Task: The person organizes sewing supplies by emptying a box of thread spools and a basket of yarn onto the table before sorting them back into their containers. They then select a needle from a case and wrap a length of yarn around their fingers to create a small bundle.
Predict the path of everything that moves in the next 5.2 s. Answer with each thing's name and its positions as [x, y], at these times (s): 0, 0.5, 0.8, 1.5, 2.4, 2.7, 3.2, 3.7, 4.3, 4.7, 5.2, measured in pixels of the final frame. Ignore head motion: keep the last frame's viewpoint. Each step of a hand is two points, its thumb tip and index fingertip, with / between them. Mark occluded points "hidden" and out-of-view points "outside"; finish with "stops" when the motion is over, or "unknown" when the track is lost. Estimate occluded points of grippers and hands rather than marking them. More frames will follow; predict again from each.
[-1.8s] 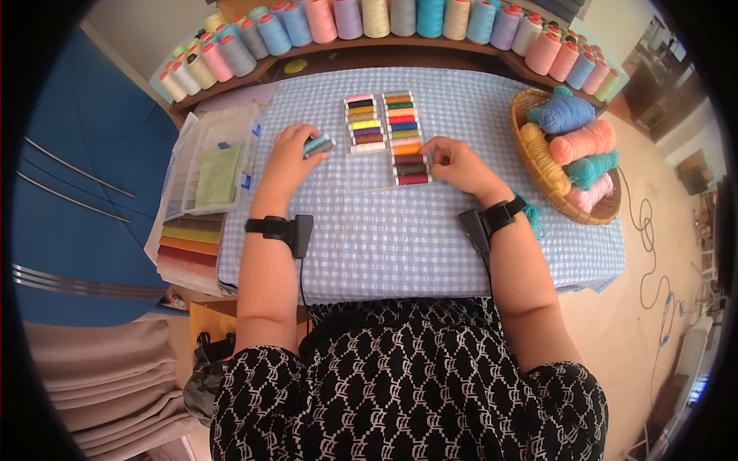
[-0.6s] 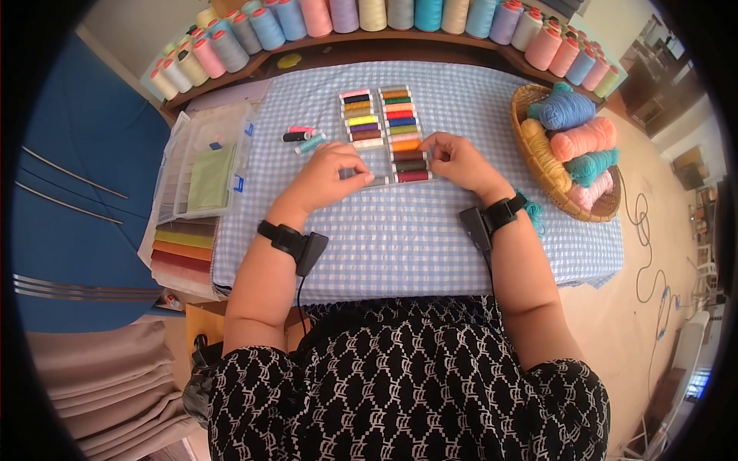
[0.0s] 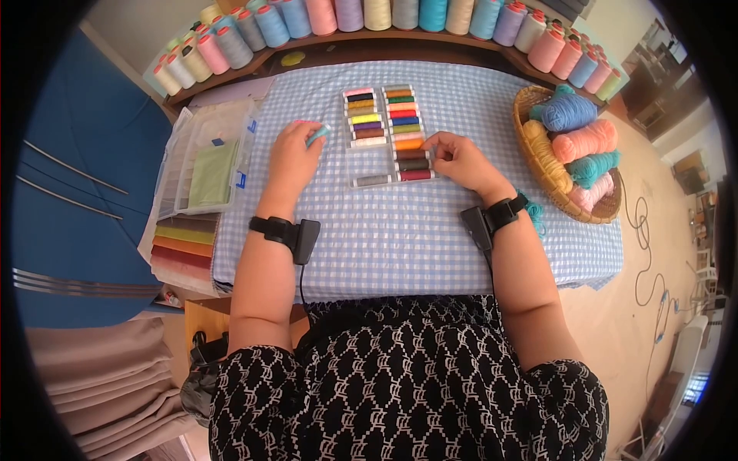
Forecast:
gray thread spool: [371, 181] [371, 181] [371, 181] [378, 149] [380, 154] [394, 160] [380, 143] [373, 166] [372, 158] stops
light blue thread spool: [317, 135] [335, 124] [318, 122] [313, 143] [313, 143] [313, 143] [313, 143] [313, 143] [313, 143] [313, 143] [321, 139]
left hand: [322, 138]/[319, 127] [333, 130]/[332, 116] [322, 129]/[319, 120] [361, 154]/[373, 163] [365, 163]/[369, 167] [360, 157]/[364, 167] [367, 165]/[371, 175] [359, 151]/[363, 154] [369, 171]/[373, 155] [368, 167]/[371, 152] [360, 157]/[359, 147]

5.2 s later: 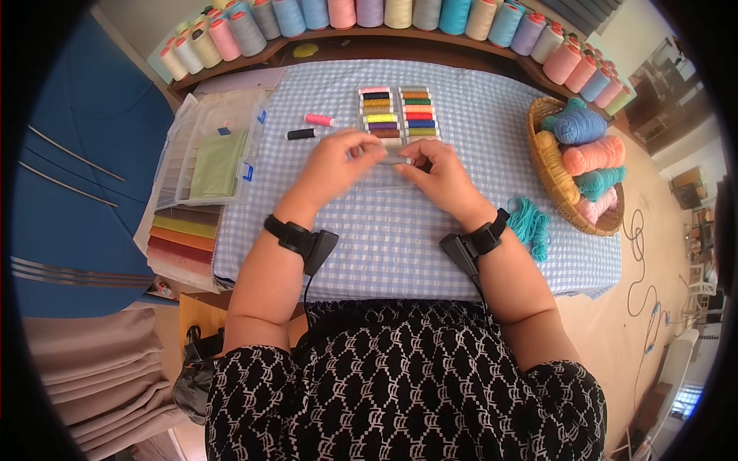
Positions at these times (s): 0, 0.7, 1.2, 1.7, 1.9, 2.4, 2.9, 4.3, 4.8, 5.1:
gray thread spool: [393, 159] [382, 182] stops
light blue thread spool: [341, 136] [351, 132] [387, 173] stops
black thread spool: [301, 134] [301, 134] [301, 134] [304, 136] [314, 122] [386, 163] stops
pink thread spool: [318, 120] [318, 120] [318, 120] [318, 120] [318, 120] [318, 120] hidden [386, 154] stops
left hand: [377, 157]/[375, 146] [356, 141]/[354, 124] [383, 169]/[383, 163] [296, 142]/[301, 130] [313, 133]/[313, 119] [378, 166]/[375, 159] [324, 134]/[329, 119] [379, 157]/[380, 152] [276, 139]/[259, 118] [252, 165]/[241, 155]
right hand: [398, 171]/[404, 162] [403, 180]/[399, 172] [405, 174]/[401, 167] [405, 176]/[399, 172] [408, 170]/[400, 164] [409, 166]/[402, 156] [407, 167]/[403, 159] [441, 144]/[449, 127] [448, 148]/[450, 136] [447, 149]/[451, 140]

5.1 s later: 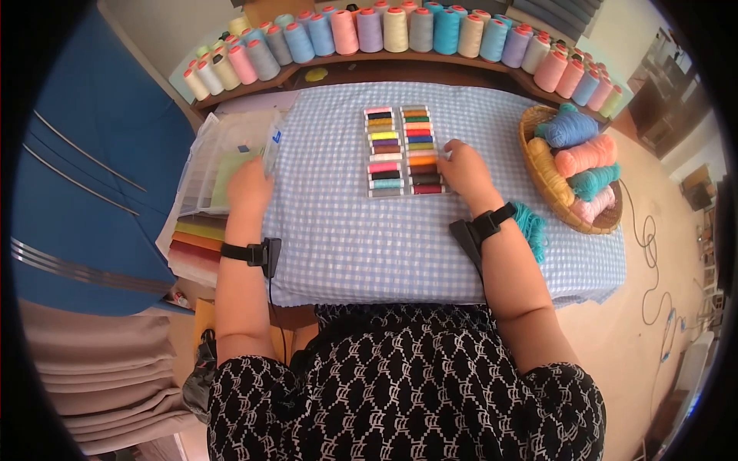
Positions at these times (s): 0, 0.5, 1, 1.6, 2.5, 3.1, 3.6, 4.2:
gray thread spool: [386, 192] [398, 201] [413, 184] [373, 152] [317, 152] [327, 158] [330, 160] [333, 162]
light blue thread spool: [386, 183] [397, 192] [415, 174] [381, 144] [330, 152] [338, 159] [341, 161] [342, 163]
black thread spool: [385, 175] [395, 183] [416, 166] [388, 136] [341, 150] [348, 158] stops
pink thread spool: [384, 167] [394, 174] [417, 157] [396, 129] [352, 148] [359, 156] stops
clear tray of thread spools: [404, 150] [414, 157] [445, 150] [429, 139] [382, 164] [387, 174] stops
clear plastic box with blue latches: [232, 163] [251, 167] [314, 172] [390, 193] stops
left hand: [270, 177]/[259, 168] [279, 198]/[276, 184] [331, 226]/[334, 211] [375, 212]/[370, 183] [316, 160]/[315, 143] [323, 166]/[323, 148] [328, 168]/[324, 150] [324, 162]/[319, 145]
right hand: [443, 160]/[447, 152] [450, 158]/[455, 154] [487, 153]/[477, 143] [468, 167]/[468, 151] [455, 182]/[459, 168] [460, 197]/[461, 186] [459, 198]/[463, 188] [457, 205]/[466, 176]

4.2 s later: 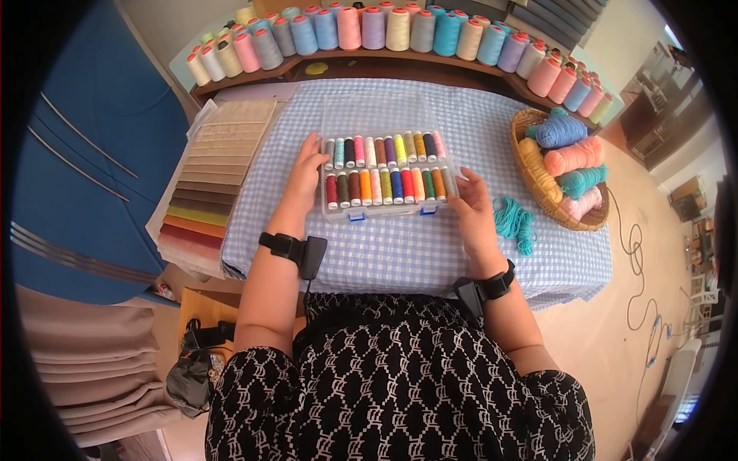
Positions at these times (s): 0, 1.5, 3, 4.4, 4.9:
gray thread spool: [330, 151] [333, 147] [348, 93] stops
light blue thread spool: [339, 152] [344, 147] [355, 93] stops
black thread spool: [349, 151] [352, 146] hidden [360, 94] [360, 94]
pink thread spool: [359, 150] [363, 145] [365, 96] stops
clear tray of thread spools: [385, 167] [388, 166] [384, 111] stops
clear plastic box with blue latches: [386, 180] [388, 173] [383, 117] stops
small teal yarn bundle: [514, 224] [514, 224] [518, 221] [459, 126] [454, 141]
left hand: [322, 149]/[318, 134] [337, 186]/[325, 159] [319, 109]/[310, 98] [435, 150]/[439, 170] [435, 151]/[439, 162]
right hand: [450, 195]/[459, 169] [450, 194]/[459, 179] [523, 234]/[537, 235] [459, 136]/[454, 132] [450, 150]/[453, 145]

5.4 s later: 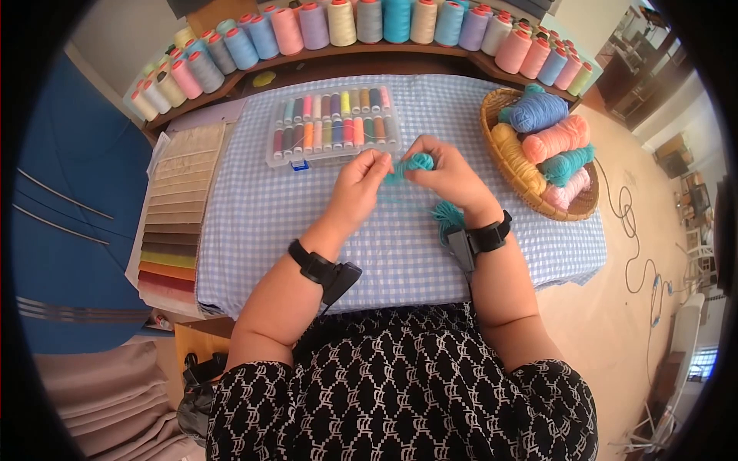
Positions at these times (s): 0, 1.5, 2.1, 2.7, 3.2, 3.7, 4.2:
small teal yarn bundle: [413, 166] [417, 140] [406, 156] [406, 167] [410, 136] [399, 187] [409, 138]
left hand: [387, 156]/[393, 171] [396, 168]/[397, 174] [392, 158]/[396, 168] [390, 159]/[395, 172] [403, 172]/[406, 182] [390, 158]/[392, 175] [404, 174]/[403, 181]
right hand: [406, 171]/[406, 161] [418, 147]/[415, 141] [404, 166]/[408, 156] [411, 173]/[404, 172] [412, 146]/[411, 142] [407, 191]/[404, 183] [411, 148]/[418, 145]

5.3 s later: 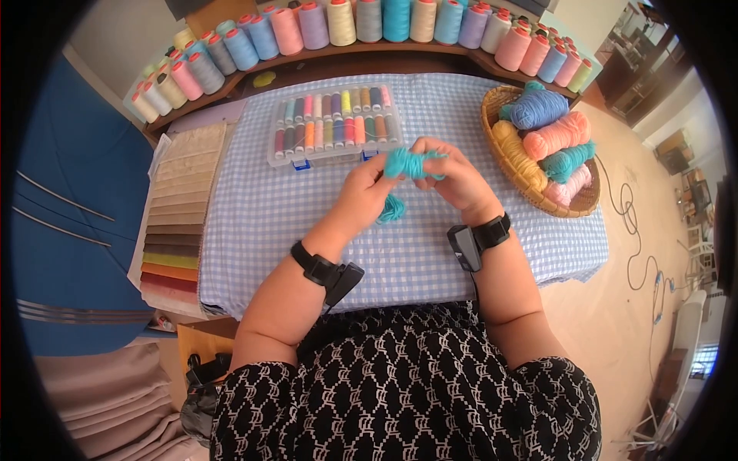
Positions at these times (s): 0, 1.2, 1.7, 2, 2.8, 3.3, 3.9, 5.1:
small teal yarn bundle: [412, 164] [403, 178] [410, 156] [416, 141] [406, 180] [417, 142] [403, 185] [408, 186]
left hand: [401, 166]/[404, 176] [390, 159]/[390, 171] [398, 169]/[390, 173] [407, 180]/[402, 183] [395, 173]/[394, 180] [402, 172]/[399, 178] [389, 171]/[388, 174] [393, 171]/[391, 174]
right hand: [421, 165]/[418, 164] [409, 184]/[400, 170] [411, 164]/[417, 151] [417, 149]/[422, 141] [422, 183]/[414, 173] [418, 153]/[420, 142] [416, 192]/[409, 180] [415, 187]/[408, 176]

